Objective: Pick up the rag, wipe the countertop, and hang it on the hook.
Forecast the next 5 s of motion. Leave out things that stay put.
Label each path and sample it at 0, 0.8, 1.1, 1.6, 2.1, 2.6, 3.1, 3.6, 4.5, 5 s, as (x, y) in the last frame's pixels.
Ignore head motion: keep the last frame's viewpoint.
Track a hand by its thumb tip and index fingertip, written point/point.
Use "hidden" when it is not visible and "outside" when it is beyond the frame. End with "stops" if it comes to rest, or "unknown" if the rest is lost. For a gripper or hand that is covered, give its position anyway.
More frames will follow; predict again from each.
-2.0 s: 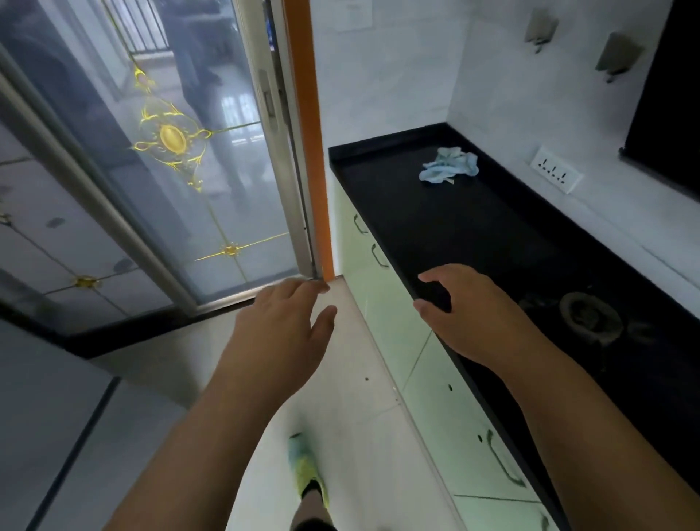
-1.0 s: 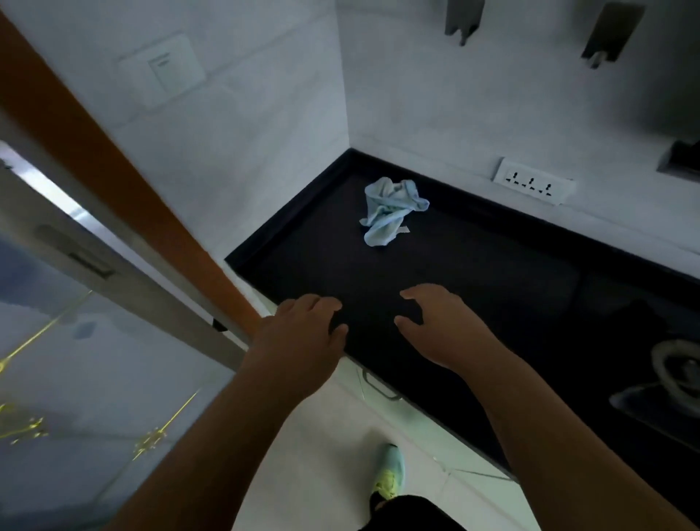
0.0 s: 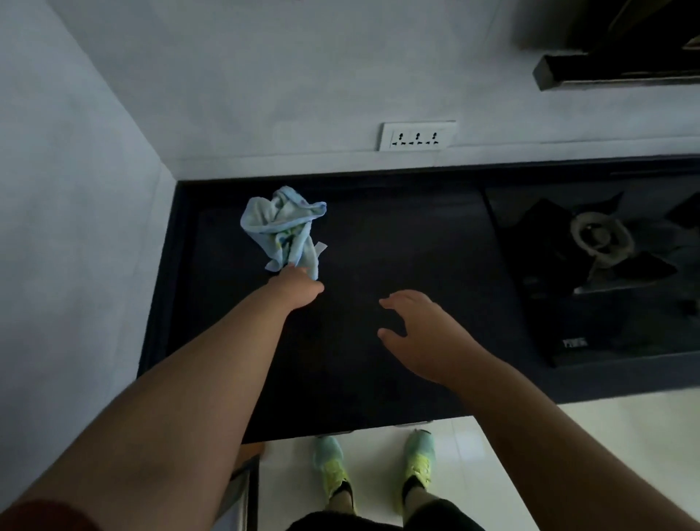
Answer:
light blue polka-dot rag: (285, 230) (409, 321) (454, 290) (599, 308) outside outside outside outside outside outside
left hand: (320, 287)/(304, 266) (435, 250)/(466, 236) (487, 362)/(456, 298) (604, 276)/outside outside outside outside outside outside outside
right hand: (379, 330)/(380, 294) (399, 286)/(397, 285) (539, 217)/(513, 219) outside outside outside outside outside outside outside

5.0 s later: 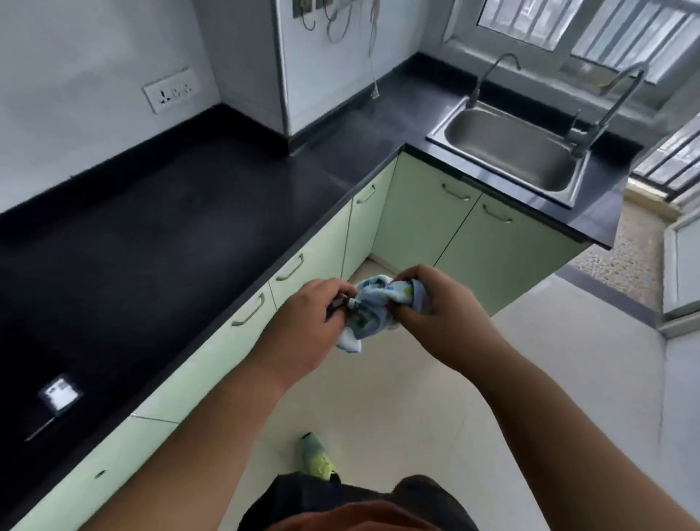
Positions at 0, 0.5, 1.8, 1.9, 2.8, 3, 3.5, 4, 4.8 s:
light blue polka-dot rag: (373, 307) (254, 222) (197, 108) (183, 101) (197, 172) (187, 166) (189, 195) (201, 227) (206, 230)
left hand: (341, 308)/(358, 298) (249, 239)/(229, 205) (170, 96)/(152, 38) (164, 99)/(128, 30) (80, 222)/(91, 223) (96, 218)/(98, 225) (75, 193)/(50, 175) (191, 265)/(158, 263) (201, 231)/(173, 226)
right hand: (402, 309)/(397, 289) (273, 209)/(261, 194) (188, 93)/(155, 57) (175, 69)/(142, 26) (223, 106)/(216, 108) (225, 108)/(220, 109) (218, 126)/(210, 110) (253, 223)/(243, 206) (198, 217)/(195, 192)

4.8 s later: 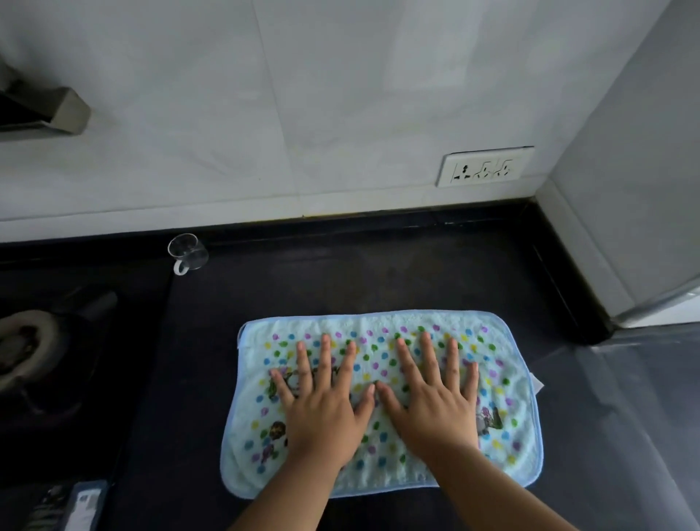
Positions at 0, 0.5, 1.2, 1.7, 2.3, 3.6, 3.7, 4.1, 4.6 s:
light blue polka-dot rag: (380, 400) (334, 315) (452, 294) (455, 395) (424, 401) (416, 364) (415, 389) (414, 417) hidden
left hand: (373, 389)/(349, 348) (330, 299)/(306, 272) (455, 286)/(433, 258) (449, 400)/(441, 361) (411, 400)/(408, 364) (416, 366)/(410, 331) (411, 386)/(410, 353) (386, 348)/(408, 363) unknown
right hand: (383, 381)/(406, 335) (335, 292)/(345, 259) (460, 273)/(478, 248) (463, 379)/(486, 343) (429, 381)/(452, 347) (428, 352)/(447, 318) (426, 379)/(444, 344) (427, 377)/(428, 369) unknown

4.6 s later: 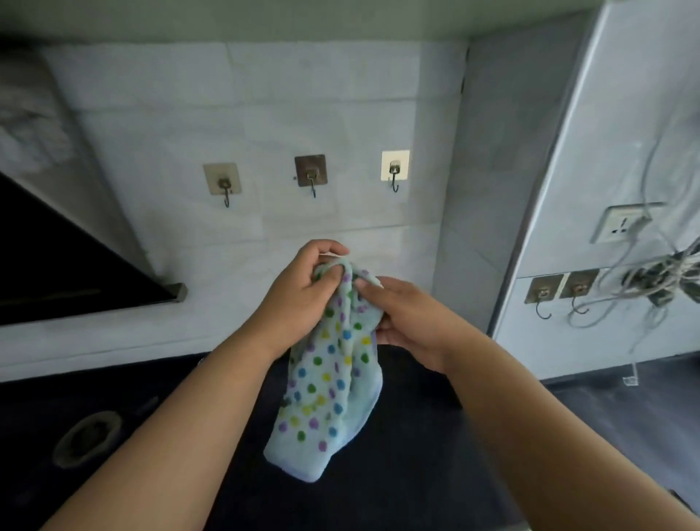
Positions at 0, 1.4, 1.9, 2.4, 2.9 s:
light blue polka-dot rag: (330, 367) (342, 271) (327, 243) (346, 242) (406, 202)
left hand: (339, 265)/(350, 254) (301, 249)/(300, 243) (287, 245)/(284, 191) (290, 203)/(281, 219) (350, 178)/(353, 178)
right hand: (358, 277)/(344, 296) (366, 189)/(356, 185) (369, 207)/(366, 169) (398, 187)/(392, 190) (452, 153)/(450, 149)

